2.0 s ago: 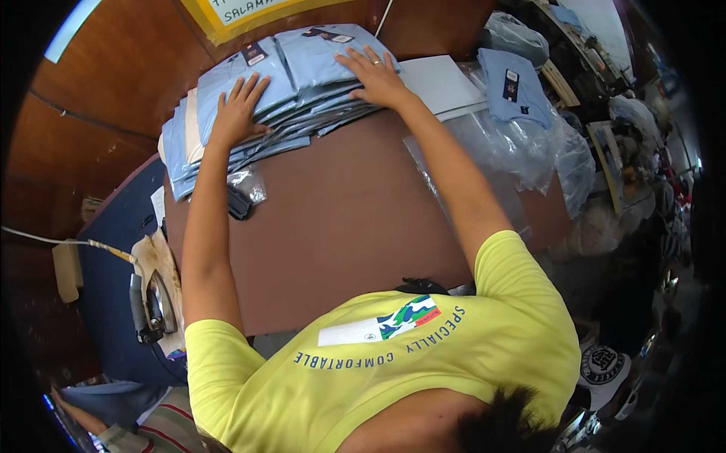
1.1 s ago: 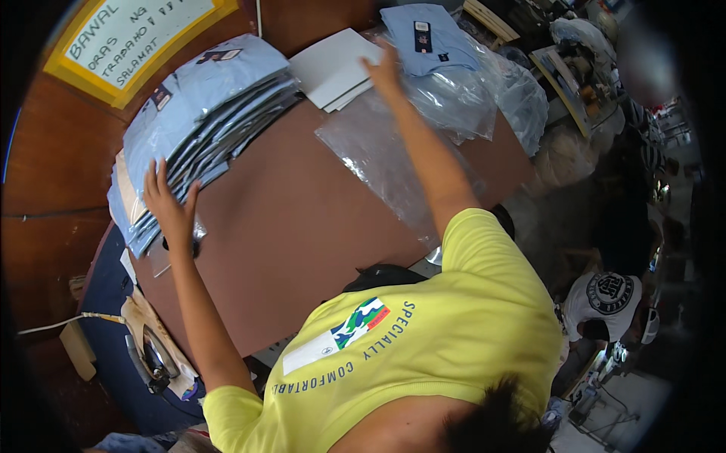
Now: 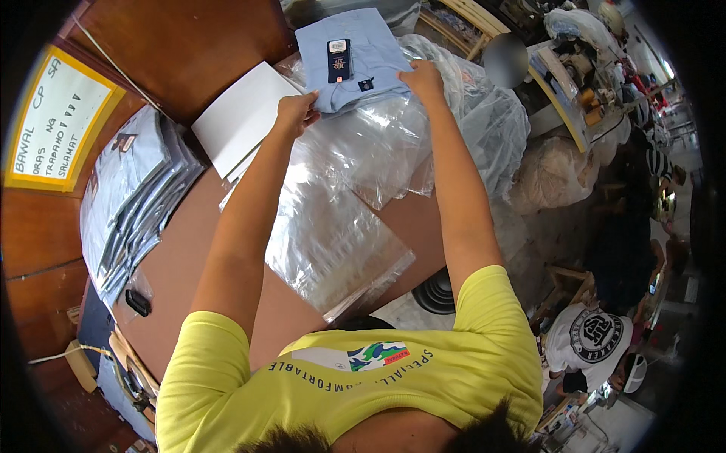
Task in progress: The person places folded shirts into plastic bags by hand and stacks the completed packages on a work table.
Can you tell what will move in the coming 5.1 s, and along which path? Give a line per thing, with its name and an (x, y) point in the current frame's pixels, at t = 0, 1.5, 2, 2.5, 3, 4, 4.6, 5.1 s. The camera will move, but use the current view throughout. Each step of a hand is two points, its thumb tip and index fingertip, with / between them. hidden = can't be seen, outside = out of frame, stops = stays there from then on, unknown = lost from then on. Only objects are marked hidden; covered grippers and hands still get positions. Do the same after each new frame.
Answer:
folded light blue shirt with tag: (352, 60) (350, 58) (262, 251) (217, 320) stops
clear plastic bag: (335, 243) (335, 243) (335, 243) (335, 243) (335, 243) (300, 231) (304, 231) (309, 231)
left hand: (318, 91)/(315, 99) (325, 93)/(303, 89) (258, 297)/(223, 275) (229, 355)/(211, 347) (218, 328)/(194, 321) (324, 293)/(312, 274) (315, 286)/(311, 275) (305, 292)/(302, 284)
right hand: (397, 77)/(410, 65) (393, 70)/(395, 62) (325, 252)/(324, 237) (261, 324)/(259, 307) (277, 320)/(279, 302) (328, 245)/(329, 243) (355, 224)/(355, 226) (391, 206)/(391, 203)

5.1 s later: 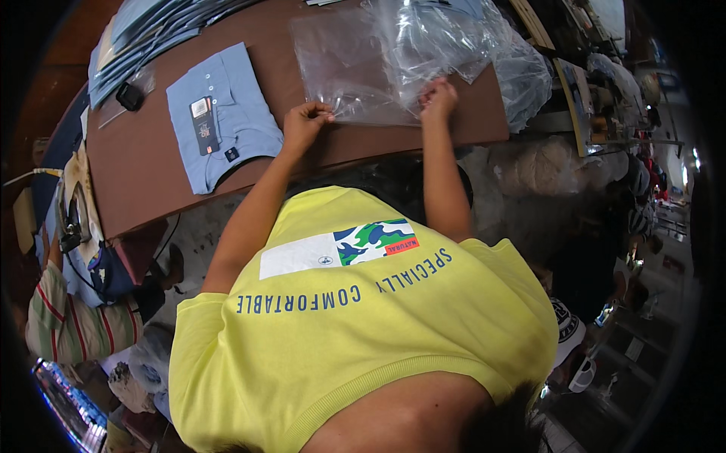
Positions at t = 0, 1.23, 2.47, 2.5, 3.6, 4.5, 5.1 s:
clear plastic bag: (357, 68) (233, 71) (213, 61) (213, 60) (212, 48) (214, 60) (211, 73)
left hand: (330, 116)/(329, 109) (219, 119)/(205, 109) (180, 111)/(177, 97) (181, 108)/(177, 94) (184, 97)/(181, 88) (174, 101)/(180, 98) (179, 131)/(179, 128)
right hand: (436, 79)/(437, 77) (217, 97)/(224, 87) (259, 38)/(268, 37) (257, 32)/(266, 31) (258, 51)/(257, 45) (254, 74)/(259, 59) (261, 79)/(263, 66)

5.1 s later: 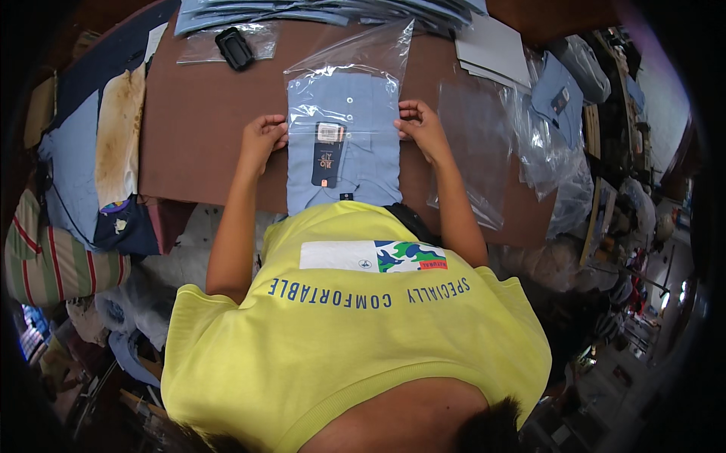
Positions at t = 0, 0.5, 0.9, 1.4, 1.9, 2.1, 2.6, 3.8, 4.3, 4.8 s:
folded light blue shirt with tag: (344, 139) (344, 139) (344, 150) (349, 144) (347, 153) (343, 168) (347, 136) (363, 147) (375, 145) (380, 129)
clear plastic bag: (348, 85) (345, 108) (342, 127) (349, 129) (348, 129) (343, 141) (347, 123) (359, 128) (367, 115) (371, 117)
left hand: (285, 125)/(282, 119) (286, 170)/(282, 162) (289, 205)/(287, 197) (297, 190)/(298, 172) (304, 145)/(301, 138) (299, 182)/(297, 174) (295, 169)/(291, 152) (325, 171)/(318, 146) (342, 209)/(343, 209) (373, 150)/(398, 128)
right hand: (395, 122)/(400, 107) (394, 164)/(397, 148) (393, 197)/(395, 182) (399, 181)/(398, 169) (381, 145)/(383, 137) (379, 182)/(380, 172) (390, 167)/(393, 150) (403, 157)/(401, 150) (331, 175)/(332, 150) (371, 200)/(368, 185)

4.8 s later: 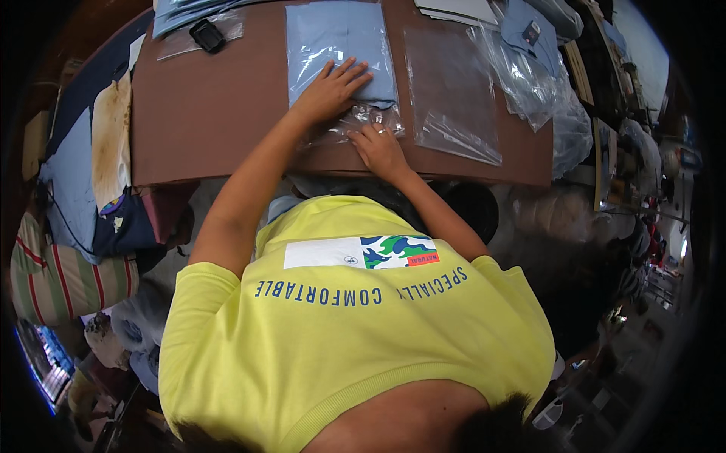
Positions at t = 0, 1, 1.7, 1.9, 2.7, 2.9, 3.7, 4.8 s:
folded light blue shirt with tag: (339, 54) (351, 51) (348, 63) (348, 63) (351, 87) (351, 87) (336, 80) (336, 71)
clear plastic bag: (341, 68) (343, 63) (343, 76) (344, 90) (338, 91) (339, 87) (337, 81) (339, 73)
left hand: (351, 101)/(370, 74) (331, 95)/(342, 71) (309, 169)/(317, 119) (295, 198)/(311, 156) (286, 130)/(282, 131) (283, 119)/(282, 122) (285, 95)/(278, 95) (291, 93)/(302, 75)
right hand: (357, 148)/(351, 133) (338, 148)/(335, 125) (381, 170)/(383, 131) (398, 195)/(389, 164) (388, 178)/(382, 148) (385, 176)/(378, 143) (390, 103)/(390, 105) (389, 99)/(389, 76)

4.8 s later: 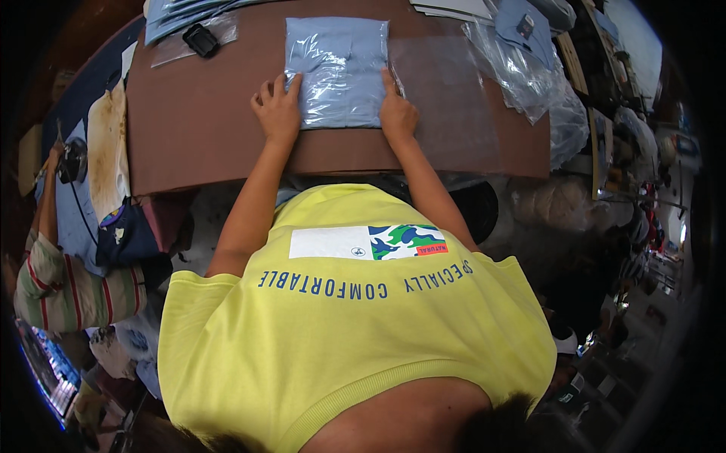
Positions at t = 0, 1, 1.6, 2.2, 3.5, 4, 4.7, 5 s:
folded light blue shirt with tag: (337, 72) (320, 112) (317, 52) (323, 77) (303, 96) outside outside outside
clear plastic bag: (337, 72) (315, 116) (309, 58) (322, 85) (306, 98) outside outside outside
left hand: (289, 95)/(300, 76) (266, 179)/(280, 162) (245, 29)/(238, 32) (333, 74)/(324, 51) (285, 124)/(269, 105) outside outside (417, 73)/(417, 58)
right hand: (387, 97)/(387, 75) (386, 152)/(361, 129) (389, 60)/(389, 60) (336, 72)/(340, 46) (341, 93)/(344, 71) outside (421, 91)/(436, 76) (428, 56)/(441, 50)

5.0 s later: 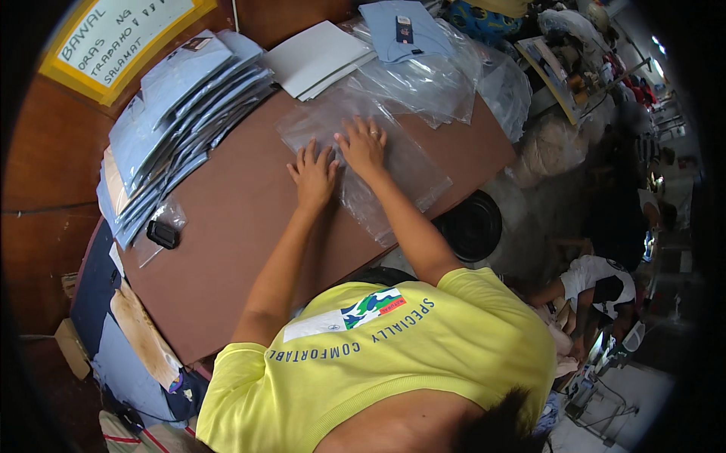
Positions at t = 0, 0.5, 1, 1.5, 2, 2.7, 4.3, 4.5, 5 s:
folded light blue shirt with tag: (404, 31) (404, 31) (404, 31) (404, 31) (401, 36) (402, 33) (382, 44) (373, 56) (365, 63)
clear plastic bag: (365, 164) (349, 178) (349, 169) (355, 157) (369, 150) stops
left hand: (337, 163)/(328, 148) (343, 155)/(326, 139) (355, 150)/(337, 130) (340, 114)/(326, 98) (336, 110)/(332, 103) (378, 45)/(375, 55) (359, 61)/(357, 64) (349, 81)/(346, 81) (336, 93)/(330, 88)
right hand: (337, 138)/(346, 121) (327, 123)/(322, 113) (306, 103)/(290, 93) (312, 94)/(307, 85) (430, 46)/(445, 44) (432, 47)/(442, 48) (420, 54)/(434, 57) (404, 72)/(415, 72) (397, 78)/(398, 72)

